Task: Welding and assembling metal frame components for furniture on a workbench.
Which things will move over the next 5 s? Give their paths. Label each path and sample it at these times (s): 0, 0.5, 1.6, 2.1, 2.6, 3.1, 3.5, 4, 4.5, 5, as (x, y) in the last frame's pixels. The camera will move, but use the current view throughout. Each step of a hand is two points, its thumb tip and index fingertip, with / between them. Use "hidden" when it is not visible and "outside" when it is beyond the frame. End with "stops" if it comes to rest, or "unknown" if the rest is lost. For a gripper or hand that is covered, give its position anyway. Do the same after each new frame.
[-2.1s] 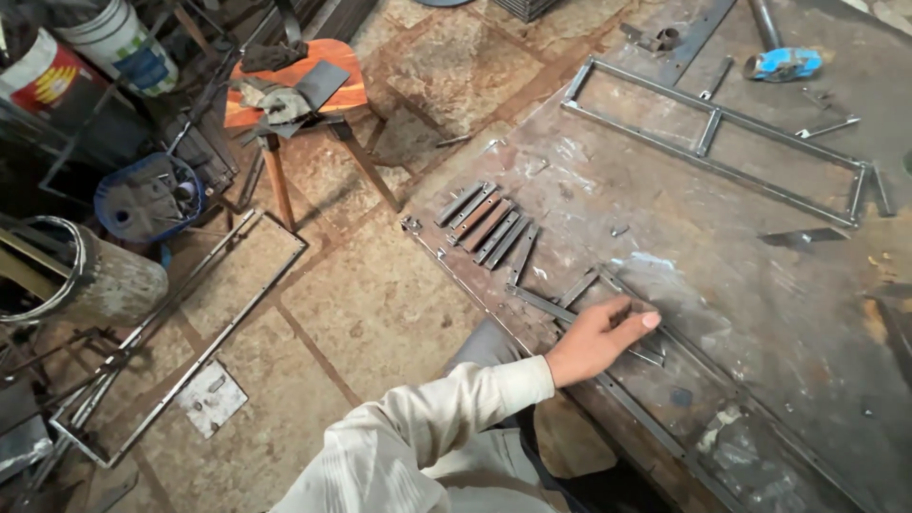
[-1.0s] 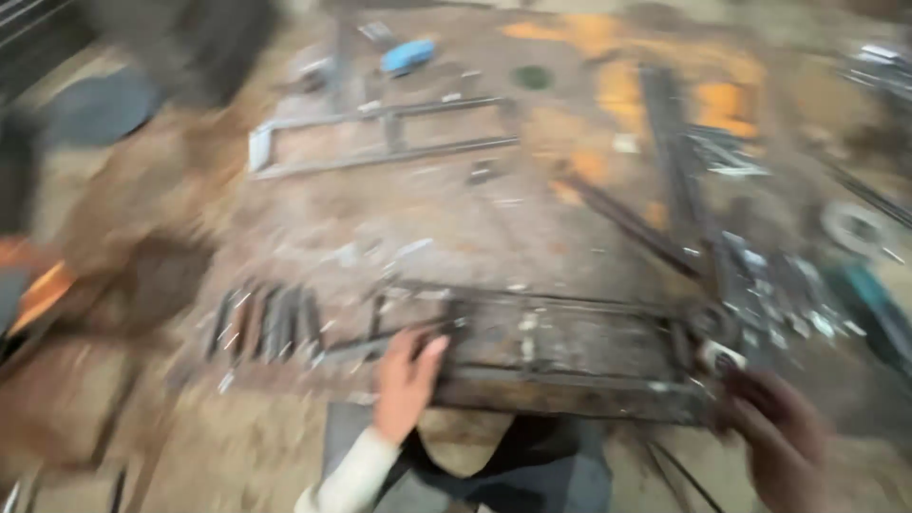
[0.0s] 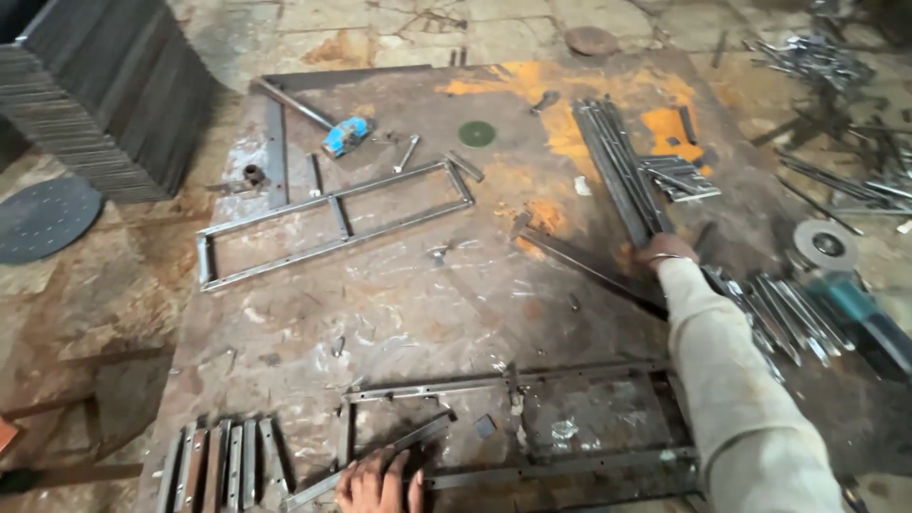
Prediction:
medium-length steel bar: (372, 459) (372, 459) (372, 459) (405, 425) (172, 457) (558, 444) outside (742, 484) hidden hidden
long drilled steel tube: hidden (608, 196) (492, 305) (557, 326) (539, 341) (519, 359) (519, 359) (519, 359) (540, 354) (546, 338)
long drilled steel tube: hidden (605, 211) (473, 330) (490, 324) stops
left hand: (418, 468)/(400, 451) (419, 477)/(398, 457) (341, 483)/(321, 463) (385, 445)/(366, 424) outside (477, 461)/(468, 439) (445, 443)/(440, 409) (429, 442)/(422, 413) (466, 424)/(458, 400) (342, 482)/(330, 460)
right hand: (640, 251)/(654, 247) (656, 285)/(661, 289) (575, 314)/(595, 308) (672, 380)/(695, 391) unknown

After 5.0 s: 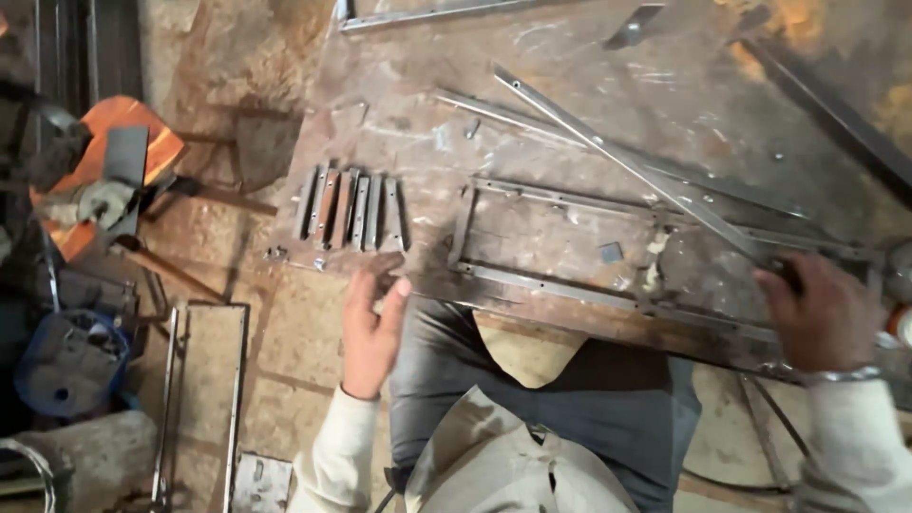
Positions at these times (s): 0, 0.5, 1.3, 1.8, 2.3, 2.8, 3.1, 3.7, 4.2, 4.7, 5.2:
long drilled steel tube: (670, 192) (649, 205) (642, 260) (637, 309) (628, 312) (650, 316) (620, 305) (635, 298) stops
long drilled steel tube: (620, 157) (620, 157) (620, 157) (620, 157) (620, 157) (620, 157) (620, 157) (604, 146) (628, 216) (634, 213) (592, 193)
left hand: (410, 281)/(401, 257) (475, 192)/(468, 163) (476, 232)/(467, 206) (461, 277)/(457, 253) (457, 281)/(448, 261) (456, 279)/(443, 268) (448, 281)/(439, 270) (418, 212)/(404, 189) (439, 171)/(446, 168) (426, 165)/(433, 164) (507, 171)/(523, 145)
right hand: (754, 275)/(781, 273) (751, 234)/(770, 220) (784, 305)/(779, 283) (787, 355)/(782, 344) (777, 355)/(778, 353) (755, 355)/(758, 327) (733, 328)/(741, 291) (723, 201)/(743, 181) (787, 260)/(793, 250) (797, 252)/(796, 251) (761, 258)/(774, 241)

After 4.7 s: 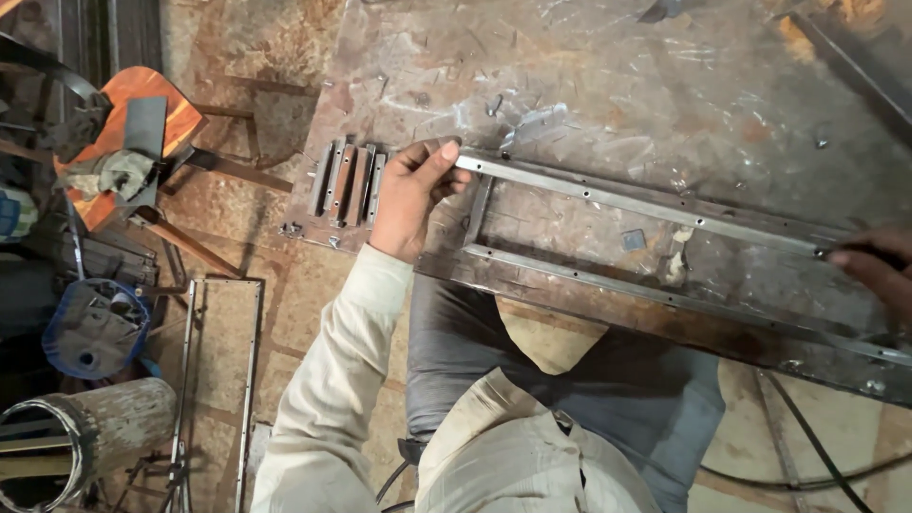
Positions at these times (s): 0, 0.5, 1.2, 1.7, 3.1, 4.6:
long drilled steel tube: (663, 212) (622, 189) (608, 175) (644, 154) (672, 202) (658, 205)
left hand: (447, 148)/(455, 147) (534, 160)/(552, 133) (583, 164)/(589, 171) (695, 175)/(700, 137) (475, 153)/(467, 143) (386, 69)/(390, 70)
right hand: (831, 264)/(831, 263) (795, 269)/(810, 252) (782, 264)/(790, 254) (729, 270)/(767, 245) (718, 231)/(731, 215) outside

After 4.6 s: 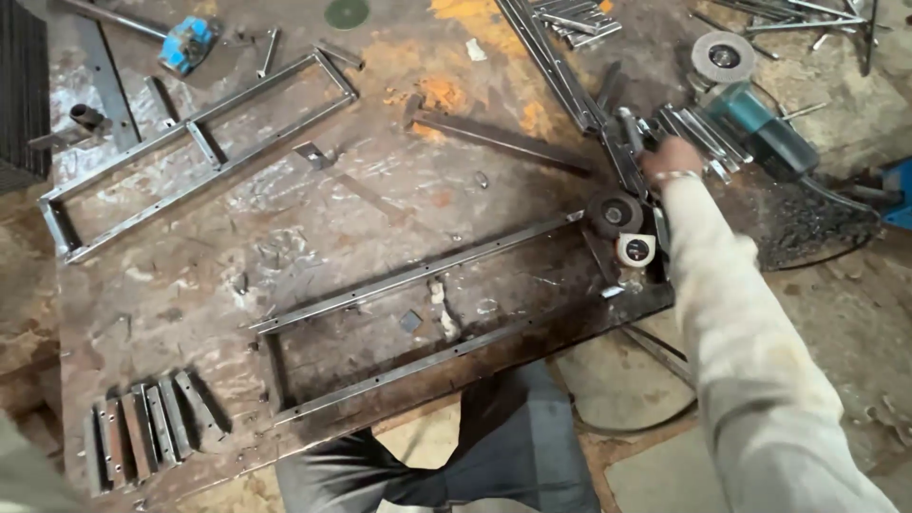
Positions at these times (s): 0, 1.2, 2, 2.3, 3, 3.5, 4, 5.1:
long drilled steel tube: (449, 353) (449, 353) (436, 356) (438, 355) (438, 355) (442, 363) (437, 359) (465, 364)
short mitred steel tube: (636, 135) (267, 400) (262, 377) (261, 380) (252, 381) (254, 385) (264, 379) (271, 382)
left hand: (81, 346)/(90, 341) (235, 440)/(239, 433) (292, 361)/(273, 370) (290, 362)/(273, 371) (282, 362)/(263, 360) (287, 366)/(269, 372) (288, 360)/(270, 363) (254, 404)/(235, 396)
right hand: (644, 157)/(653, 156) (304, 403)/(307, 395) (345, 411)/(339, 389) (347, 341)/(340, 315) (343, 335)/(330, 304) (369, 405)/(367, 385) (366, 403)/(366, 388) (665, 183)/(684, 173)

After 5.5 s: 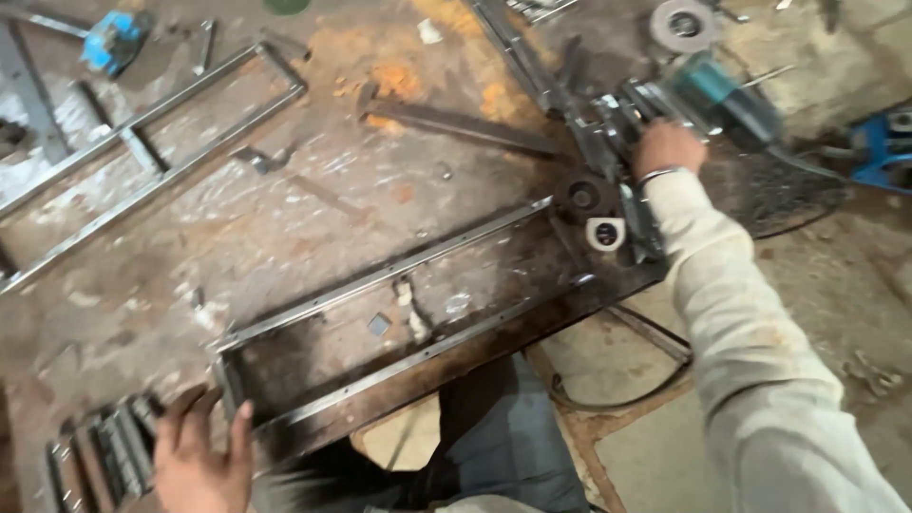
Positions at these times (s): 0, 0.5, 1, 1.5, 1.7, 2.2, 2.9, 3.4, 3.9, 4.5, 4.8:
short rusty mitred steel tube: hidden (623, 232) (529, 313) (533, 307) (530, 306) (586, 254) (556, 284) (544, 299) (590, 243) (574, 244) (573, 247)
left hand: (244, 404)/(214, 391) (325, 397)/(306, 378) (537, 357)/(533, 356) (539, 362)/(517, 356) (532, 362)/(518, 377) (537, 357)/(524, 340) (555, 338)/(543, 344) (538, 341)/(524, 348) (524, 331)/(512, 287) (510, 336)/(511, 312) (507, 335)/(508, 315)
right hand: (652, 138)/(659, 138) (627, 225)/(627, 214) (545, 331)/(530, 312) (540, 339)/(530, 319) (542, 334)/(528, 316) (586, 278)/(596, 259) (567, 313)/(560, 294) (567, 323)/(555, 295) (587, 269)/(604, 261) (574, 255)/(595, 246) (573, 254)/(593, 244)

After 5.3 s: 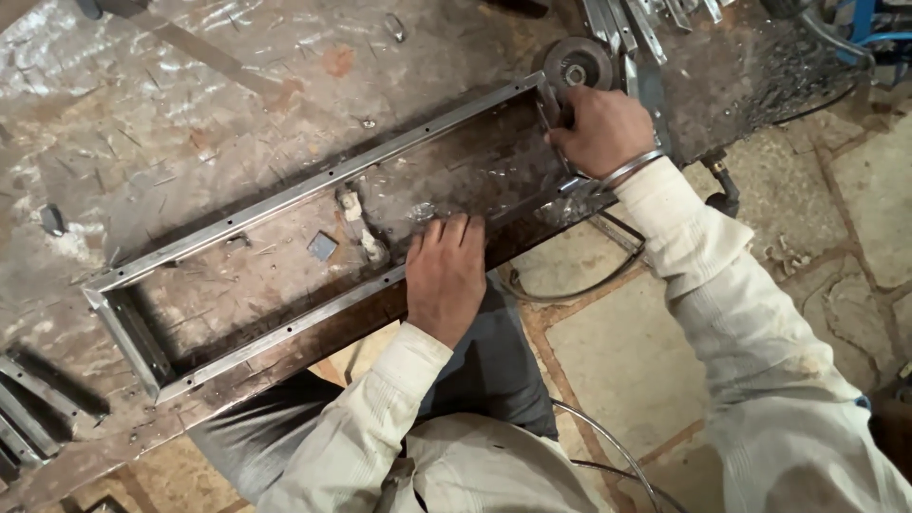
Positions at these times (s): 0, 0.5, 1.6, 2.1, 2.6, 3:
left hand: (480, 242)/(477, 221) (483, 241)/(478, 218) (492, 234)/(482, 213) (492, 233)/(478, 212) (404, 294)/(386, 260) (344, 320)/(327, 294)
right hand: (551, 139)/(574, 112) (554, 146)/(577, 127) (566, 129)/(596, 125) (624, 185)/(622, 180) (606, 191)/(619, 172) (445, 269)/(441, 227)

